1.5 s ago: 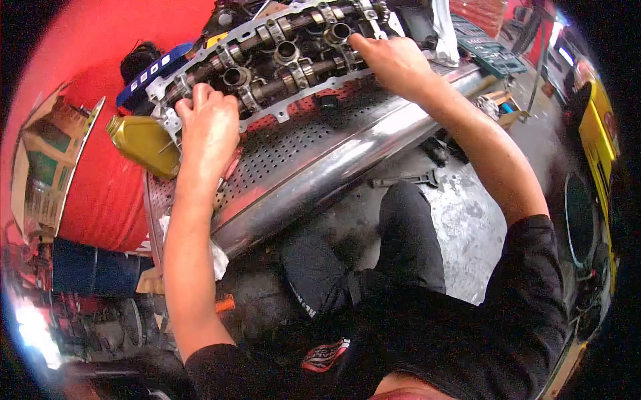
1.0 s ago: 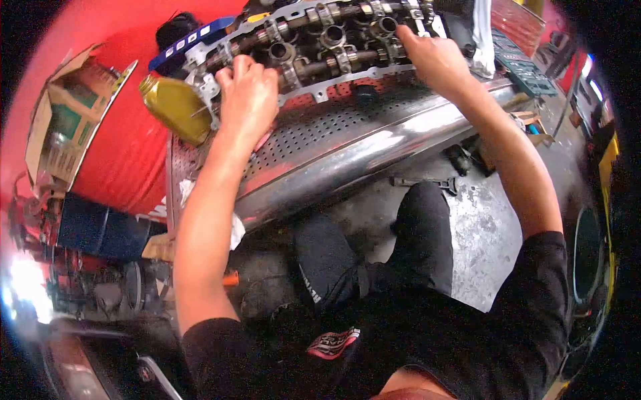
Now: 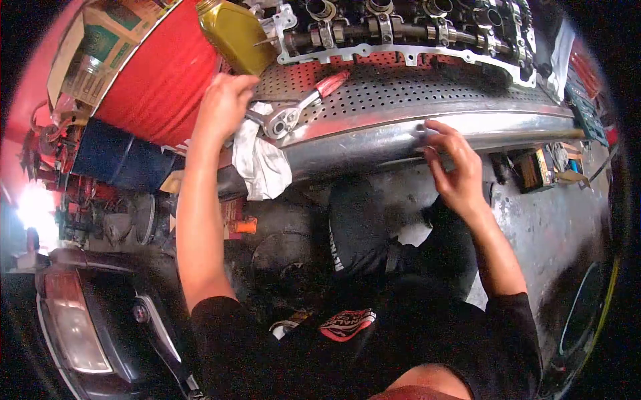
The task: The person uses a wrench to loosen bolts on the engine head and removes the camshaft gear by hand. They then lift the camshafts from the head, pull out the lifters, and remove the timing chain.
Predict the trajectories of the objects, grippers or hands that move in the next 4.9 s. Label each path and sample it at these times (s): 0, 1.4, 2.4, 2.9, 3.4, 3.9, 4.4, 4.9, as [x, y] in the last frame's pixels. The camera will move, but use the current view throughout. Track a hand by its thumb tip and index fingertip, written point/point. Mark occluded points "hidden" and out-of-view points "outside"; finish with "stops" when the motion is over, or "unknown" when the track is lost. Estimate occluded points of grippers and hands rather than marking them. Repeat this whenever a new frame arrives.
steel open-end wrench: [262, 108] [262, 108] [262, 108] [262, 108] [258, 105] [235, 43] [524, 34] [545, 25]
left hand: [244, 93]/[254, 80] [469, 46]/[470, 28] [465, 44]/[457, 38] [393, 51]/[393, 33] [255, 106]/[262, 96] [224, 59]/[219, 51] [546, 51]/[538, 49] [536, 25]/[527, 23]
right hand: [433, 150]/[432, 141] [519, 75]/[523, 56] [535, 62]/[533, 39] [502, 71]/[493, 51] [472, 46]/[468, 36] [392, 126]/[405, 82] [501, 89]/[521, 58] [527, 99]/[539, 93]

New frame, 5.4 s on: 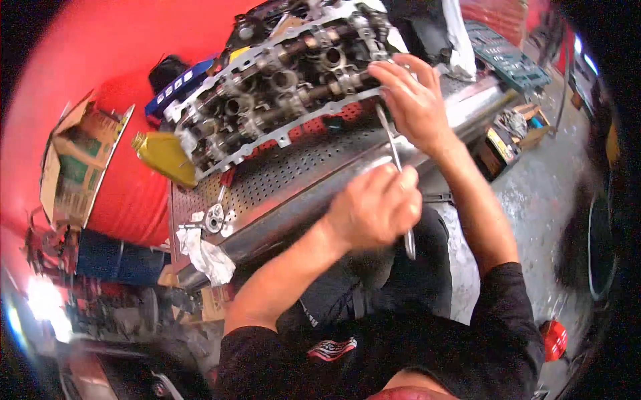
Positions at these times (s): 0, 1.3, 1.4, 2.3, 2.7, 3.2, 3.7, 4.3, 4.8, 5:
steel open-end wrench: [398, 172] [286, 201] [287, 202] [291, 206] [288, 208] [287, 211] [271, 203] stops
left hand: [407, 202]/[412, 194] [307, 202]/[295, 200] [309, 202]/[297, 199] [310, 203]/[301, 202] [313, 208]/[299, 203] [311, 209]/[297, 206] [285, 200]/[278, 195] stops
right hand: [388, 93]/[375, 70] [374, 72]/[347, 55] [374, 72]/[345, 57] [370, 83]/[347, 69] [378, 72]/[352, 61] [372, 74]/[349, 59] [361, 47]/[341, 35] [348, 37]/[333, 32] [353, 33]/[335, 27] [350, 38]/[334, 36]

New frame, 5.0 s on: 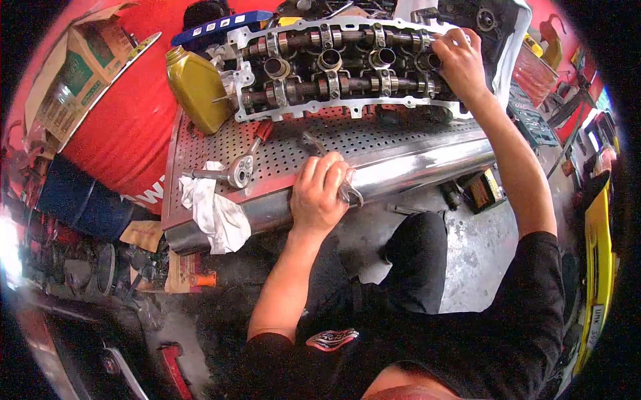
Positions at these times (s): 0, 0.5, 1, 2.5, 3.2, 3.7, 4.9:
steel open-end wrench: [333, 170] [311, 167] [320, 173] [318, 181] [321, 181] [322, 183] [322, 187]
left hand: [347, 175]/[344, 166] [325, 160]/[321, 152] [331, 167]/[328, 160] [333, 176]/[327, 172] stops
right hand: [445, 54]/[436, 47] [439, 55]/[439, 51] [467, 46]/[469, 48] [468, 58]/[471, 66] [462, 25]/[469, 32] [456, 31]/[464, 39] [468, 55]/[473, 65]

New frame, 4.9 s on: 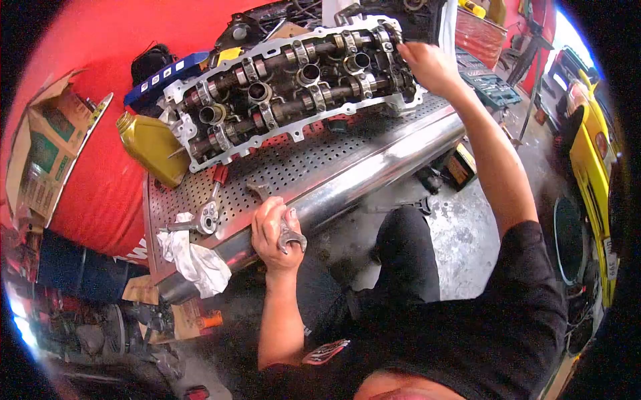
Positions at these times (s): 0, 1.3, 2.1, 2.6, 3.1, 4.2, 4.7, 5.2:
steel open-end wrench: [278, 218] [267, 226] [254, 220] [239, 228] [256, 217] [259, 226] stops
left hand: [288, 209]/[282, 205] [275, 219]/[266, 214] [273, 210]/[263, 204] [254, 217]/[243, 206] [273, 208]/[269, 203] [267, 210]/[262, 206] [266, 214]/[261, 209] [266, 216]/[259, 211]
right hand: [398, 41]/[408, 49] [393, 31]/[399, 33] [410, 82]/[402, 68] [416, 86]/[407, 71] [400, 48]/[399, 45] [402, 20]/[414, 31] [396, 19]/[409, 26] [407, 37]/[402, 31]

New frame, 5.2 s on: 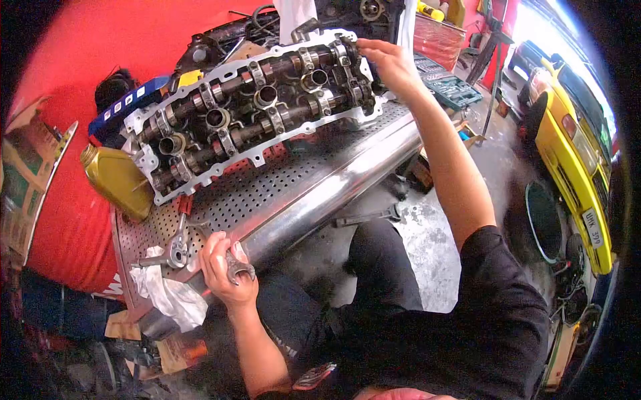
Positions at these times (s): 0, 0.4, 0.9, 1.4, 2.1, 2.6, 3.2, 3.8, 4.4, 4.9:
steel open-end wrench: [228, 256] [224, 254] [225, 250] [233, 194] [233, 194] [233, 194] [233, 194] [234, 204] [299, 123] [367, 60]
left hand: [234, 245]/[226, 241] [234, 244]/[226, 241] [230, 237]/[219, 232] [238, 221]/[223, 190] [379, 94]/[372, 91] [376, 101]/[369, 95] [176, 221]/[170, 219] [230, 214]/[227, 201] [371, 97]/[353, 71] [417, 47]/[410, 30]
right hand: [364, 49]/[360, 43] [348, 45]/[361, 52] [352, 58]/[362, 63] [381, 75]/[381, 85] [393, 127]/[385, 136] [395, 136]/[387, 145] [347, 165]/[346, 170] [289, 207]/[283, 182] [343, 130]/[343, 116] [410, 164]/[427, 149]

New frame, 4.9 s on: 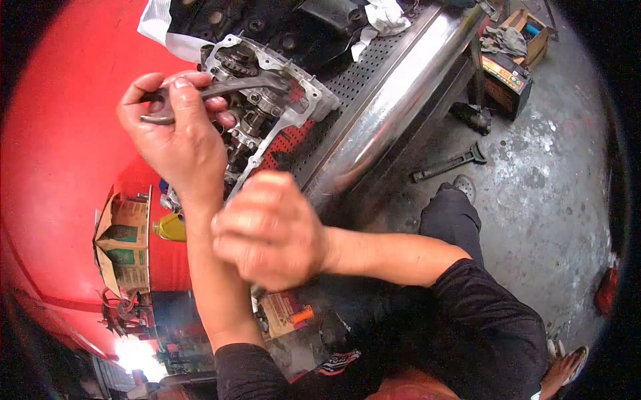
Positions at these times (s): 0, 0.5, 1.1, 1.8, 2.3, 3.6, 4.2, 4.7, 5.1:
steel open-end wrench: [215, 92] [254, 94] [286, 152] [275, 138] [311, 131] [232, 92] [280, 141] [242, 96] [341, 165]
left hand: [181, 78]/[159, 75] [257, 62]/[222, 56] [283, 222]/[248, 193] [288, 181]/[273, 148] [356, 184]/[353, 158] [219, 80]/[220, 77] [297, 143]/[289, 134] [237, 83]/[236, 82] [351, 197]/[342, 192]
right hand: [237, 251]/[221, 247] [298, 119]/[297, 96] [279, 134]/[256, 157] [282, 104]/[249, 138] [299, 118]/[304, 144] [471, 51]/[460, 48] [501, 58]/[489, 48] [502, 59]/[491, 49] [493, 51]/[485, 40]

